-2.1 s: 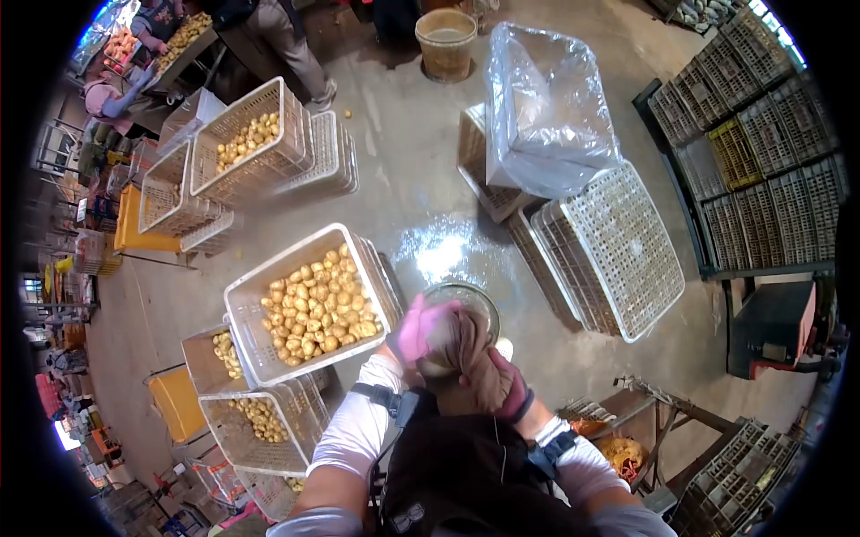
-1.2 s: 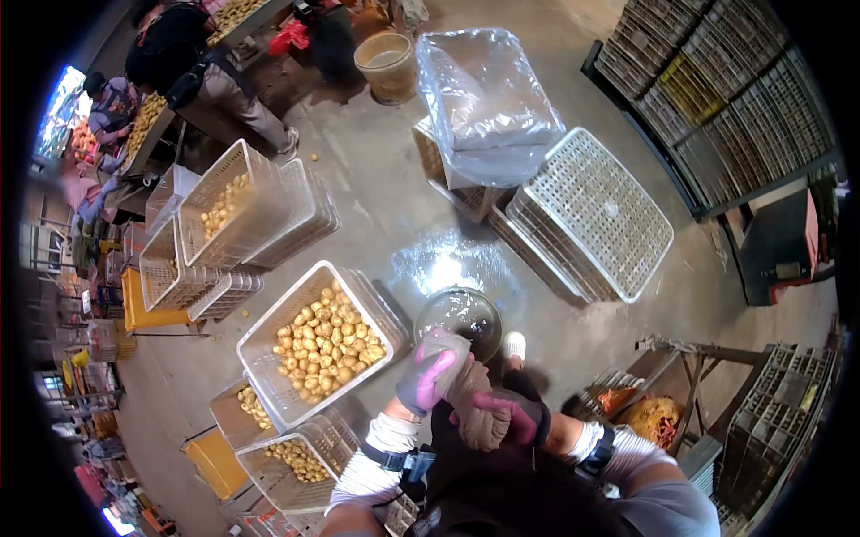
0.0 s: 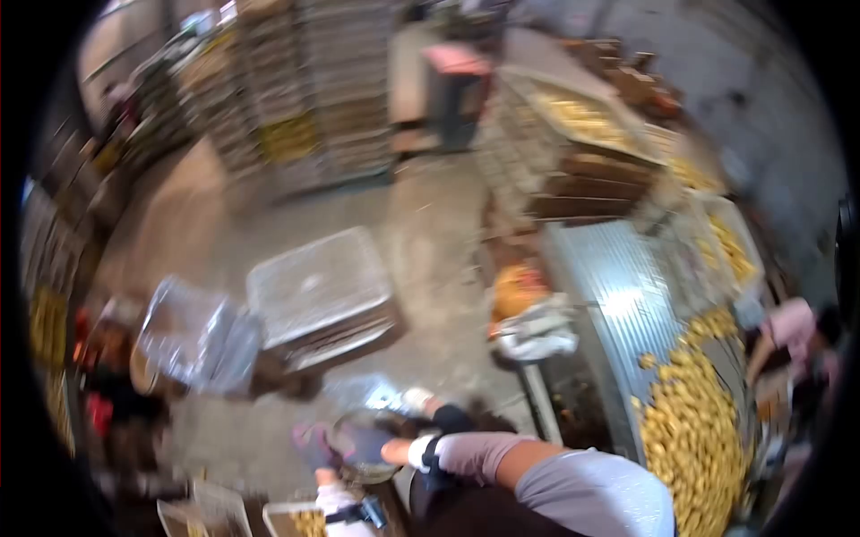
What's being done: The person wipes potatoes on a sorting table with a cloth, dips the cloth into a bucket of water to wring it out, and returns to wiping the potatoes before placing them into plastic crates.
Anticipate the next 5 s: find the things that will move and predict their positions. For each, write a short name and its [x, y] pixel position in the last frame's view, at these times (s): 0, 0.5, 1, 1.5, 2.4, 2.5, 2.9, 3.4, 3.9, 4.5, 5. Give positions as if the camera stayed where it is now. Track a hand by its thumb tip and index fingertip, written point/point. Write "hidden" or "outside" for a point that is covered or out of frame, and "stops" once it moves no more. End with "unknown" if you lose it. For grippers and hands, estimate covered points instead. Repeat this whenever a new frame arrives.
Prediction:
gray-brown wiping cloth: [343, 440] [623, 424] [723, 474] [710, 470] [740, 477] [745, 481] [760, 469] [744, 461] hidden [712, 486] [710, 480]
left hand: [315, 421]/[304, 417] [606, 398]/[602, 381] [721, 469]/[722, 459] [689, 494]/[704, 477] [710, 477]/[719, 461] [723, 476]/[727, 468] [768, 413]/[760, 413] [774, 421]/[767, 410] [819, 391]/[818, 369] [715, 462]/[726, 447] [718, 463]/[729, 443]
right hand: [342, 447]/[341, 424] [624, 450]/[653, 419] [702, 497]/[723, 481] [706, 481]/[714, 477] [767, 479]/[772, 469] [768, 480]/[773, 472] [766, 495]/[766, 492] [723, 511]/[725, 509] unknown

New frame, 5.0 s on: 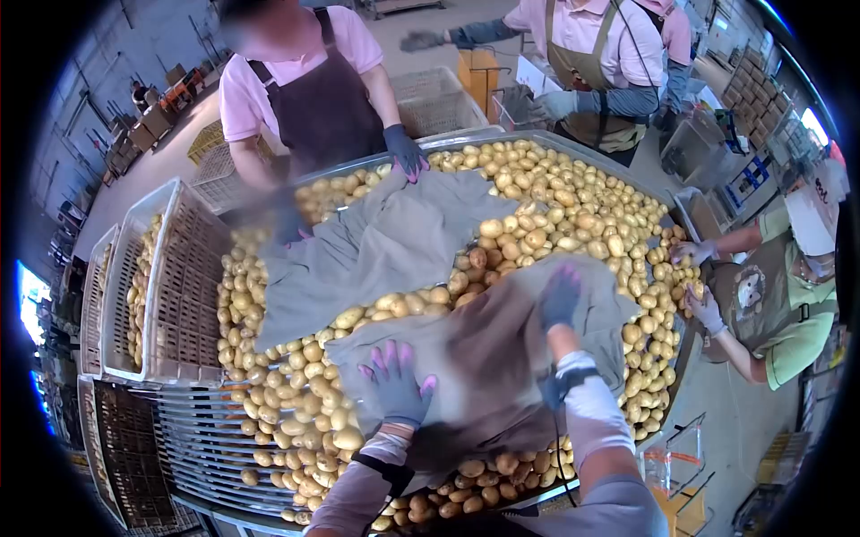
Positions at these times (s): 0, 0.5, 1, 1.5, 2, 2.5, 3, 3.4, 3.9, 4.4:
gray-brown wiping cloth: [477, 362] [465, 351] [466, 366] [457, 359] [481, 367] [475, 383] [480, 389] [483, 391] [448, 358] [409, 453]
round yellow potato: hidden hidden hidden hidden hidden hidden [612, 492] outside hidden hidden
left hand: [433, 377]/[402, 344] [436, 378]/[403, 347] [416, 373]/[405, 349] [438, 376]/[410, 345] [432, 383]/[407, 348] [432, 384]/[411, 350] [441, 469]/[439, 437] [434, 443]/[429, 433] [286, 422]/[271, 406] [231, 509]/[211, 485]
right hand: [543, 283]/[555, 262] [494, 256]/[497, 237] [478, 353]/[474, 339] [460, 272]/[457, 258] [565, 275]/[568, 262] [547, 309]/[550, 296] [604, 495]/[630, 473] outside outside [551, 471]/[576, 447]

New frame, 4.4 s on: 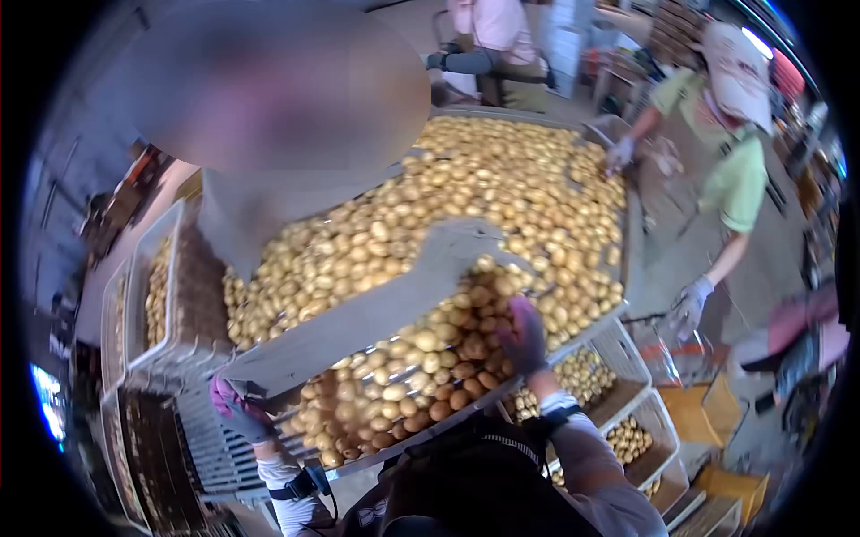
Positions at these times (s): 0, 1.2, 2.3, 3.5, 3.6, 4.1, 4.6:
gray-brown wiping cloth: [370, 311] [436, 325] [443, 306] [403, 270] [403, 264] [443, 295] [428, 259]
left hand: [232, 381]/[219, 368] [374, 364]/[374, 344] [417, 325]/[403, 304] [412, 297]/[398, 295] [409, 294]/[392, 285] [438, 349]/[432, 337] [437, 290]/[425, 280]
right hand: [500, 324]/[515, 298] [521, 330]/[517, 315] [427, 276]/[429, 265] [356, 239]/[356, 229] [354, 237]/[355, 226] [451, 291]/[458, 273] [427, 228]/[429, 209]

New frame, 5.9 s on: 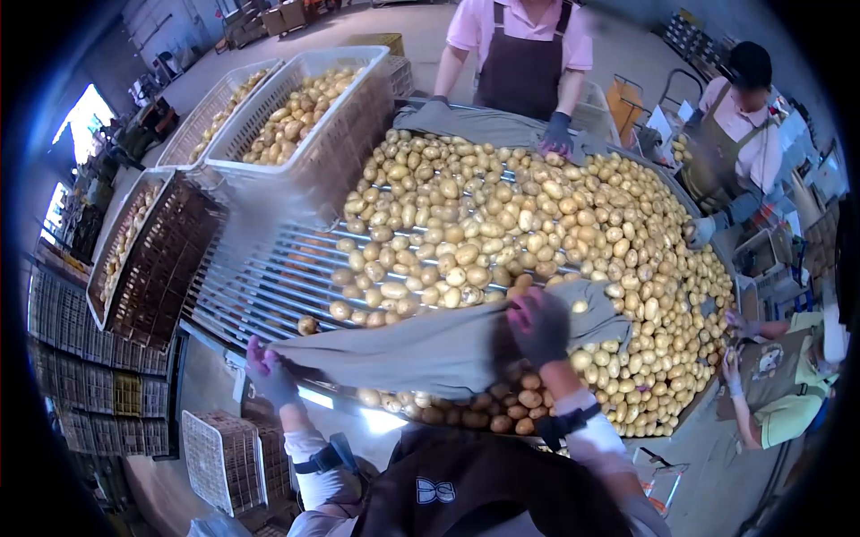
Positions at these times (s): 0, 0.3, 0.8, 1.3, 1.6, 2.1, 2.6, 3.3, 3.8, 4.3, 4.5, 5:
gray-brown wiping cloth: [437, 346] [440, 344] [440, 344] [440, 344] [457, 347] [464, 344] [459, 346] [475, 268] [479, 274] [502, 273] [502, 272] [507, 285]
small yellow potato: hidden [464, 292] [509, 329] [505, 392] [607, 476] hidden hidden hidden hidden hidden hidden hidden
small yellow potato: hidden hidden [411, 300] [541, 408] [611, 458] hidden hidden hidden hidden hidden hidden hidden
left hand: [268, 342]/[259, 334] [362, 318]/[364, 306] [414, 310]/[402, 290] [514, 399]/[522, 362] [428, 341]/[420, 314] [399, 326]/[395, 304] [389, 328]/[384, 305] [421, 220]/[407, 203] [489, 262]/[477, 240] [534, 270]/[524, 255] [522, 304]/[519, 282] [543, 282]/[531, 266]
right hand: [512, 306]/[520, 296] [453, 299]/[463, 281] [510, 334]/[514, 309] [534, 367]/[514, 357] [624, 452]/[613, 446] [550, 324]/[555, 310] [543, 335]/[547, 326] [531, 230]/[553, 211] [506, 249]/[525, 227] [539, 268]/[543, 255] [538, 295]/[544, 272] [548, 295]/[551, 285]

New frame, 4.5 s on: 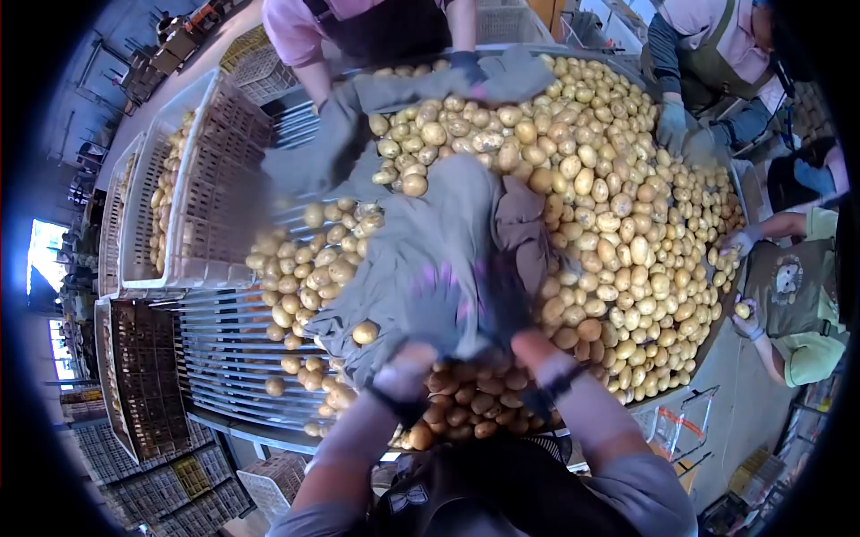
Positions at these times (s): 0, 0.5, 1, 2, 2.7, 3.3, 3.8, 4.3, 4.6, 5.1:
gray-brown wiping cloth: [437, 262] [451, 276] [436, 296] [403, 306] [398, 345] [362, 431] [379, 356] [405, 345] [401, 293] [409, 316]
left hand: [464, 304]/[454, 277] [481, 271]/[463, 252] [464, 300]/[441, 263] [437, 339]/[428, 306] [318, 334]/[322, 335] [301, 439]/[287, 423] [378, 338]/[360, 306] [430, 396]/[418, 357] [413, 291]/[384, 243] [439, 329]/[429, 293]
right hand: [478, 292]/[478, 260] [497, 276]/[500, 259] [482, 322]/[484, 286] [485, 344]/[482, 306] [528, 300]/[534, 284] [518, 427]/[526, 400] [433, 354]/[446, 304] [456, 380]/[467, 340] [437, 296]/[445, 262] [470, 354]/[475, 334]

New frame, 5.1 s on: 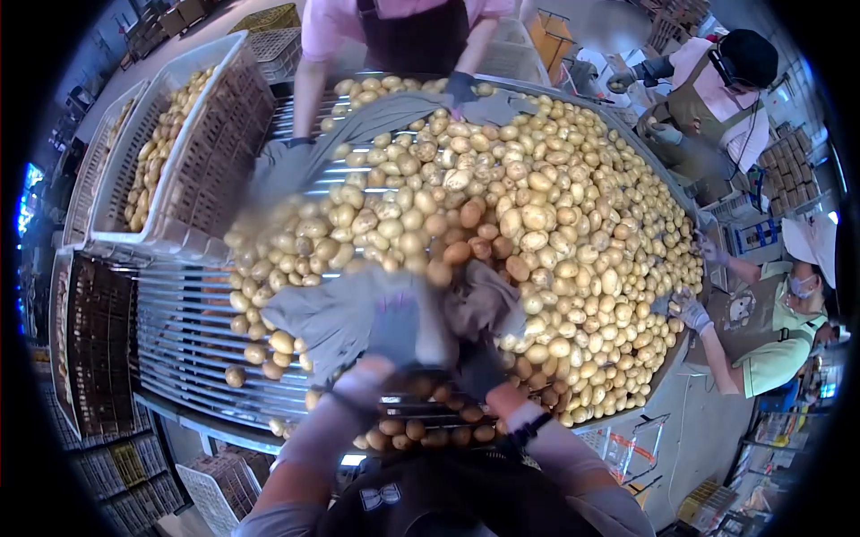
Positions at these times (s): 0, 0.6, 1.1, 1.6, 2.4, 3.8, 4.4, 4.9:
gray-brown wiping cloth: [396, 315] [393, 355] [337, 418] [231, 291] [312, 314] [398, 243] [375, 300] [372, 355]
left hand: [417, 335]/[413, 297] [410, 405]/[402, 397] [314, 431]/[301, 403] [213, 308]/[193, 289] [354, 335]/[337, 305] [399, 287]/[394, 283] [380, 334]/[376, 320] [390, 393]/[391, 371]
right hand: [450, 359]/[454, 341] [534, 390]/[540, 373] [484, 414]/[553, 367] [230, 232]/[229, 202] [358, 310]/[362, 279] [408, 264]/[411, 230] [427, 342]/[427, 321] [433, 389]/[433, 366]

